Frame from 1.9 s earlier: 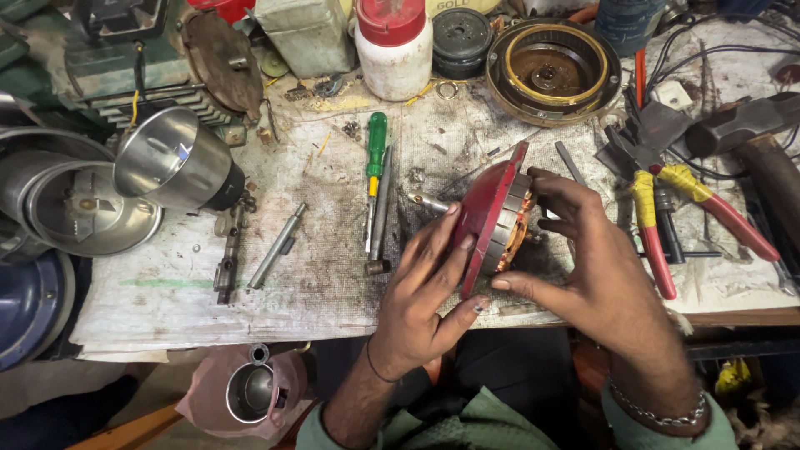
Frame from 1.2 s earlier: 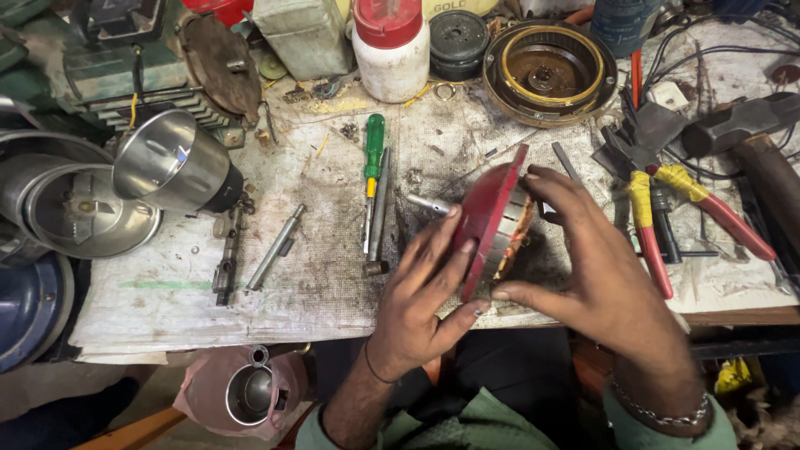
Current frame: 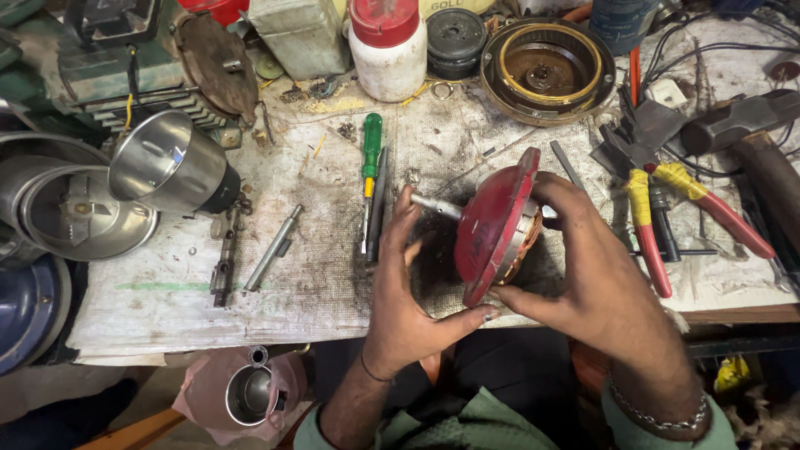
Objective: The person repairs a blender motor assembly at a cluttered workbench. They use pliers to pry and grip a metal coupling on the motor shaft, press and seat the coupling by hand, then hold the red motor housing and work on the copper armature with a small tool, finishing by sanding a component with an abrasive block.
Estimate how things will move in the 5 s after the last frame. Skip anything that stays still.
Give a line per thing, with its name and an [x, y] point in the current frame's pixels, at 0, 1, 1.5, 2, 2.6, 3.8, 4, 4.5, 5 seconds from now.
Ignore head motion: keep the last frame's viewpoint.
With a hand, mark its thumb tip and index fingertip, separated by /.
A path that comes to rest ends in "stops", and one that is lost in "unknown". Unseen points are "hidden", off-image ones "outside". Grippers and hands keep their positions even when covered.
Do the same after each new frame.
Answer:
red motor housing with copper windings: [496, 226] [492, 227] [476, 234] [481, 238] [484, 242] [491, 242] [493, 243] [487, 241] [502, 251]
red and yellow handled pliers: [659, 184] [659, 184] [659, 184] [663, 185] [678, 193] [695, 185] stops
dark gray sandpaper piece: [644, 129] [644, 129] [644, 129] [644, 129] [644, 129] [562, 173] [579, 188] [557, 204] [581, 221]
left hand: [489, 313]/[411, 205] [479, 305]/[436, 217] [497, 273]/[457, 209] [481, 283]/[456, 223] [480, 289]/[462, 227] [493, 295]/[470, 229] [503, 301]/[473, 231] [498, 300]/[477, 235] [501, 308]/[489, 248]
right hand: [496, 296]/[540, 180] [487, 294]/[532, 177] [539, 249]/[563, 189] [643, 207]/[684, 192] [645, 192]/[649, 166] [573, 196]/[586, 147] [600, 209]/[602, 177] [550, 259]/[528, 238] [601, 248]/[566, 226]

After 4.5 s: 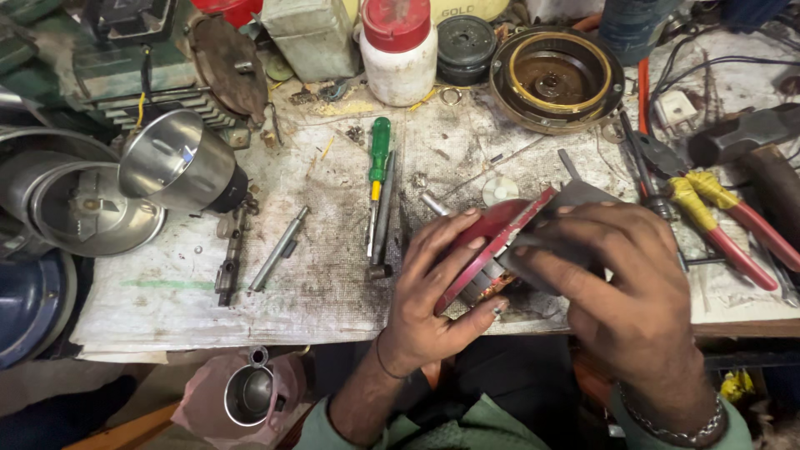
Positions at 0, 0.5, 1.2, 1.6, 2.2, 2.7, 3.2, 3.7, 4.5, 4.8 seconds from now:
red motor housing with copper windings: [492, 247] [508, 257] [503, 254] [503, 254] [497, 246] [500, 241] [497, 240] [500, 239] [512, 234] [517, 232]
dark gray sandpaper piece: [570, 212] [587, 231] [567, 276] [572, 273] [583, 258] [578, 257] [583, 250] [574, 237] [590, 224] [597, 223]
left hand: [502, 307]/[483, 241] [505, 315]/[495, 255] [501, 314]/[489, 251] [503, 313]/[487, 249] [510, 308]/[479, 236] [514, 274]/[503, 214] [517, 272]/[499, 209] [520, 278]/[504, 209] [514, 267]/[520, 203] [509, 268]/[523, 205]
right hand: [556, 267]/[534, 245] [608, 257]/[573, 234] [588, 338]/[521, 275] [593, 341]/[524, 272] [598, 322]/[537, 235] [587, 314]/[527, 234] [617, 278]/[590, 216] [575, 250]/[581, 213] [556, 268]/[533, 246] [547, 274]/[528, 249]

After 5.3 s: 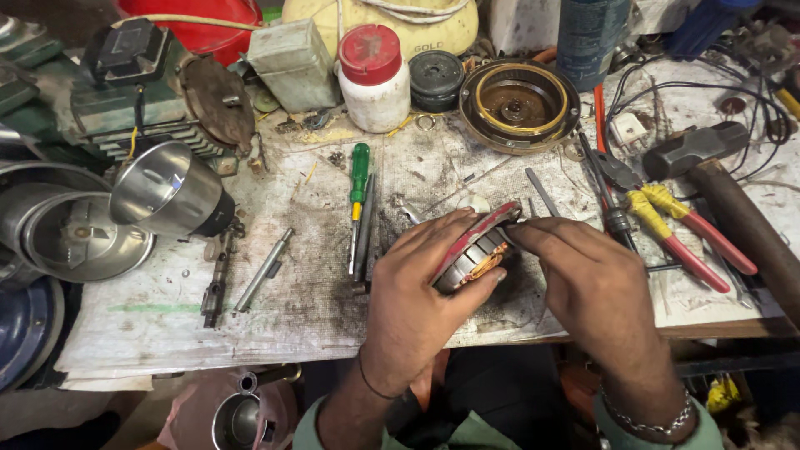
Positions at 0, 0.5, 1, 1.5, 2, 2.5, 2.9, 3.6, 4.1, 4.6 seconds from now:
red motor housing with copper windings: [476, 247] [488, 249] [490, 242] [487, 244] [476, 241] [472, 244] [475, 246] [470, 245] [479, 254] [485, 263]
dark gray sandpaper piece: [515, 235] [544, 230] [541, 229] [538, 230] [507, 238] [506, 234] [508, 240] [506, 234] [505, 252] [516, 259]
left hand: [497, 277]/[476, 216] [494, 285]/[486, 222] [493, 281]/[487, 218] [494, 278]/[488, 218] [496, 273]/[481, 244] [484, 282]/[473, 255] [490, 281]/[480, 256] [485, 279]/[464, 254] [484, 290]/[472, 271] [489, 294]/[477, 279]
right hand: [544, 251]/[517, 229] [533, 271]/[511, 252] [521, 284]/[502, 256] [530, 283]/[506, 245] [555, 265]/[517, 231] [540, 259]/[509, 235] [538, 259]/[511, 240] [546, 263]/[513, 233] [529, 266]/[504, 248] [536, 278]/[516, 258]

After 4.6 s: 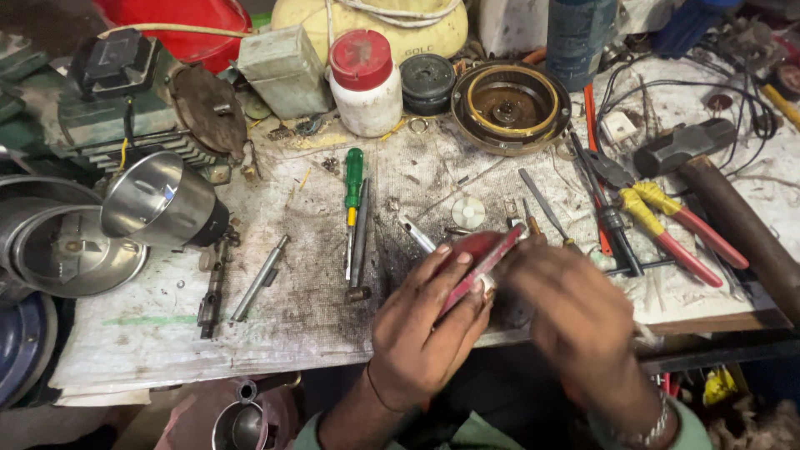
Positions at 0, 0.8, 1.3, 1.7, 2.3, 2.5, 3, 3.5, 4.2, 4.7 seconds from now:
dark gray sandpaper piece: [512, 260] [514, 250] [522, 253] [518, 246] [508, 259] [504, 274] [503, 277] [514, 264] [508, 268] [514, 266]
left hand: [487, 295]/[474, 281] [490, 294]/[482, 277] [497, 295]/[487, 279] [498, 292]/[487, 264] [480, 307]/[469, 281] [479, 311]/[469, 292] [479, 311]/[471, 294] [477, 312]/[466, 287] stops
right hand: [533, 278]/[512, 259] [548, 279]/[522, 252] [556, 272]/[529, 248] [552, 262]/[532, 240] [541, 276]/[519, 251] [541, 282]/[519, 262] [539, 288]/[516, 264] [538, 277]/[525, 255] [538, 276]/[522, 255] [542, 278]/[530, 254]

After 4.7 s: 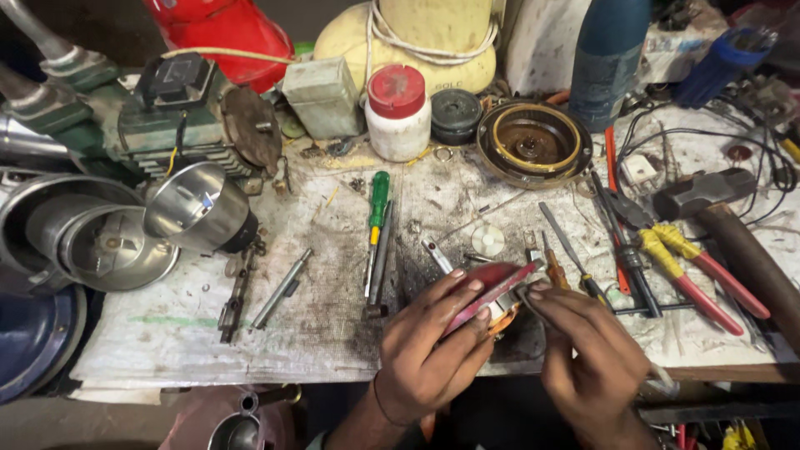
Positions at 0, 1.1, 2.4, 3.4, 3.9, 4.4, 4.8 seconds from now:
dark gray sandpaper piece: [529, 296] [534, 299] [535, 284] [529, 292] [534, 280] [527, 279] [535, 281]
left hand: [492, 333]/[482, 310] [497, 335]/[493, 315] [502, 328]/[500, 303] [501, 326]/[501, 303] [499, 324]/[502, 299] [493, 320]/[493, 289] [497, 327]/[499, 299]
right hand: [556, 311]/[545, 285] [559, 304]/[549, 288] [557, 303]/[541, 282] [549, 306]/[534, 286] [557, 301]/[542, 274] [545, 294]/[538, 269] [556, 305]/[539, 279]

